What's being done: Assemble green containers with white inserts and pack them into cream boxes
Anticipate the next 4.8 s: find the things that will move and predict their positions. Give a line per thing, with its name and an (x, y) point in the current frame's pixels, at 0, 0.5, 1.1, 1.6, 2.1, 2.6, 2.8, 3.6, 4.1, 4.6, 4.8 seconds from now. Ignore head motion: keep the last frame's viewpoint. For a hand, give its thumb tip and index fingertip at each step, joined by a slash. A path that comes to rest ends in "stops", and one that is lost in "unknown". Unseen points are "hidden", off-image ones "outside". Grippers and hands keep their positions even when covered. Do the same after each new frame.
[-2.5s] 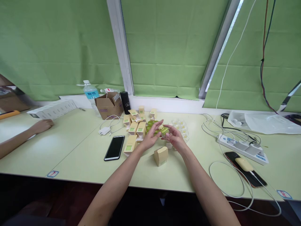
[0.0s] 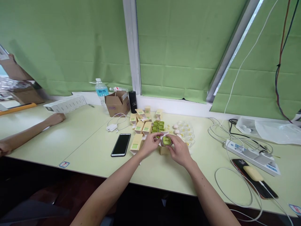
left hand: (161, 139)/(164, 135) (162, 140)/(165, 136) (161, 140)/(166, 136) (163, 140)/(163, 137) (162, 141)/(163, 136) (159, 143)/(164, 141) (159, 143)/(164, 142) (160, 146)/(162, 147) (160, 147)/(161, 150) (167, 152)/(167, 137) (166, 150)/(165, 146)
right hand: (169, 146)/(165, 137) (167, 142)/(165, 144) (167, 143)/(165, 146) (172, 141)/(172, 136) (170, 142)/(170, 138) (172, 147)/(168, 142) (171, 144)/(170, 142) (171, 146)/(168, 147) (171, 147)/(167, 150) (187, 132)/(185, 133) (189, 132)/(186, 133)

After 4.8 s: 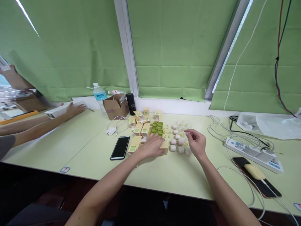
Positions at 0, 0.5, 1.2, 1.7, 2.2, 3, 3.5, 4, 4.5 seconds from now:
cream cardboard box: (164, 147) (152, 107) (151, 109) stops
cream cardboard box with green label: (158, 116) (158, 116) (158, 116) (158, 116) (158, 114) (167, 128) (171, 132) (170, 131) (169, 134)
left hand: (165, 152)/(164, 147) (152, 112)/(153, 107) (152, 111)/(151, 109) (153, 115)/(152, 113) (158, 119)/(155, 118) (160, 131)/(159, 136) (169, 143)/(167, 138) (167, 138)/(164, 133) (168, 142)/(170, 134)
right hand: (187, 133)/(184, 134) (185, 141)/(182, 139) (181, 147)/(177, 142) (182, 145)/(177, 141) (183, 143)/(179, 141) (173, 134)/(179, 125) (173, 138)/(178, 129) (172, 139)/(176, 131) (175, 140)/(173, 133)

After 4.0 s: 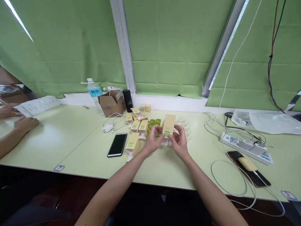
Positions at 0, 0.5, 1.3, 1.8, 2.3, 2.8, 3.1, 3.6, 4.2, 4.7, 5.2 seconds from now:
cream cardboard box with green label: (168, 126) (167, 129) (169, 128) (171, 128) (168, 128) (168, 127) (168, 127) (168, 128) (168, 128) (170, 127) (160, 130)
left hand: (165, 134)/(162, 129) (166, 138)/(167, 130) (165, 138)/(168, 129) (168, 139)/(168, 128) (166, 136)/(163, 130) (167, 136)/(163, 132) (168, 137)/(163, 132) (166, 137)/(164, 133) (166, 136)/(164, 133) (165, 135)/(160, 126) (161, 136)/(158, 123)
right hand: (170, 135)/(174, 127) (173, 136)/(171, 128) (171, 136)/(172, 128) (171, 136)/(173, 128) (171, 139)/(170, 130) (169, 140)/(170, 130) (170, 139)/(171, 130) (170, 138)/(171, 130) (171, 137)/(171, 130) (171, 138)/(173, 131) (175, 137)/(181, 128)

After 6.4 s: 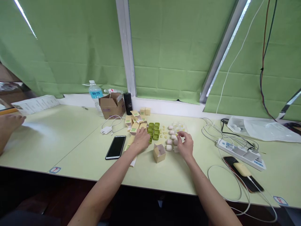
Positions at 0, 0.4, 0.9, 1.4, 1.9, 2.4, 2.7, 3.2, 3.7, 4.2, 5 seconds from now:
green square container: (150, 139) (152, 124) (151, 124) (154, 125) (157, 128) (159, 129) (161, 131) stops
small yellow clip: hidden hidden hidden hidden (170, 131) (168, 131) (166, 131) (163, 132) hidden hidden hidden
left hand: (149, 144)/(149, 141) (156, 129)/(152, 122) (155, 128)/(151, 120) (157, 131)/(155, 121) (157, 133)/(158, 121) (157, 131)/(161, 125) (159, 133)/(164, 126) (161, 136)/(165, 128) stops
right hand: (179, 136)/(177, 135) (182, 136)/(180, 134) (168, 136)/(166, 136) (168, 136)/(166, 135) (172, 129)/(175, 131) (170, 132)/(170, 130) (169, 133)/(166, 131) (167, 132)/(163, 132) (166, 132)/(162, 132) (165, 138)/(164, 133) (166, 137)/(162, 133)

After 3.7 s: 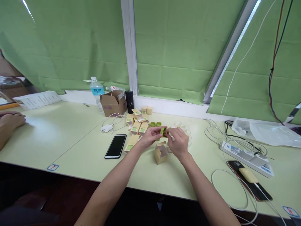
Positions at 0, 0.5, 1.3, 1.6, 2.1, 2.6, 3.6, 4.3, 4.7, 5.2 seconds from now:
green square container: (164, 132) (165, 133) (166, 132) (166, 132) (166, 132) (165, 132) (158, 125) (158, 124) (160, 125) (163, 130)
white rounded insert: (170, 149) (170, 149) (170, 149) (170, 149) (170, 149) (170, 149) (170, 149) (170, 148) (172, 136) (169, 132)
left hand: (163, 136)/(167, 128) (162, 136)/(166, 128) (164, 137)/(165, 129) (165, 140)/(166, 128) (165, 140)/(165, 129) (164, 138)/(164, 129) (160, 131)/(157, 121) (158, 129)/(156, 120) (161, 131)/(160, 122) (165, 135)/(166, 125)
right hand: (168, 133)/(164, 132) (167, 139)/(166, 134) (168, 138)/(164, 134) (169, 138)/(165, 133) (168, 138)/(164, 133) (167, 137)/(163, 133) (187, 135)/(184, 132) (172, 151)/(171, 147) (171, 139)/(171, 136) (167, 132)/(166, 131)

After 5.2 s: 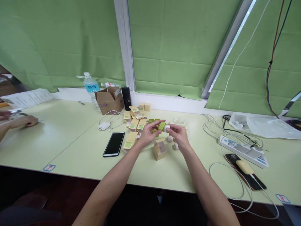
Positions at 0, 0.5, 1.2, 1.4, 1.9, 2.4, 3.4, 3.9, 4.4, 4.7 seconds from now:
white rounded insert: (167, 128) (168, 129) (163, 125) (162, 125) (162, 129) (161, 129) (160, 126) (159, 126) (158, 125) (157, 122)
left hand: (164, 131)/(165, 121) (164, 132)/(165, 123) (163, 131)/(161, 120) (162, 128)/(159, 117) (161, 130)/(165, 128) (159, 127)/(160, 129) (159, 129)/(162, 121) (160, 130)/(162, 121) (159, 129)/(162, 120) (155, 123)/(156, 116)
right hand: (166, 128)/(165, 128) (166, 128)/(165, 128) (162, 123)/(161, 126) (162, 123)/(159, 127) (163, 132)/(160, 126) (164, 131)/(160, 124) (163, 130)/(157, 122) (162, 130)/(157, 122) (162, 129)/(157, 122) (170, 127)/(171, 117)

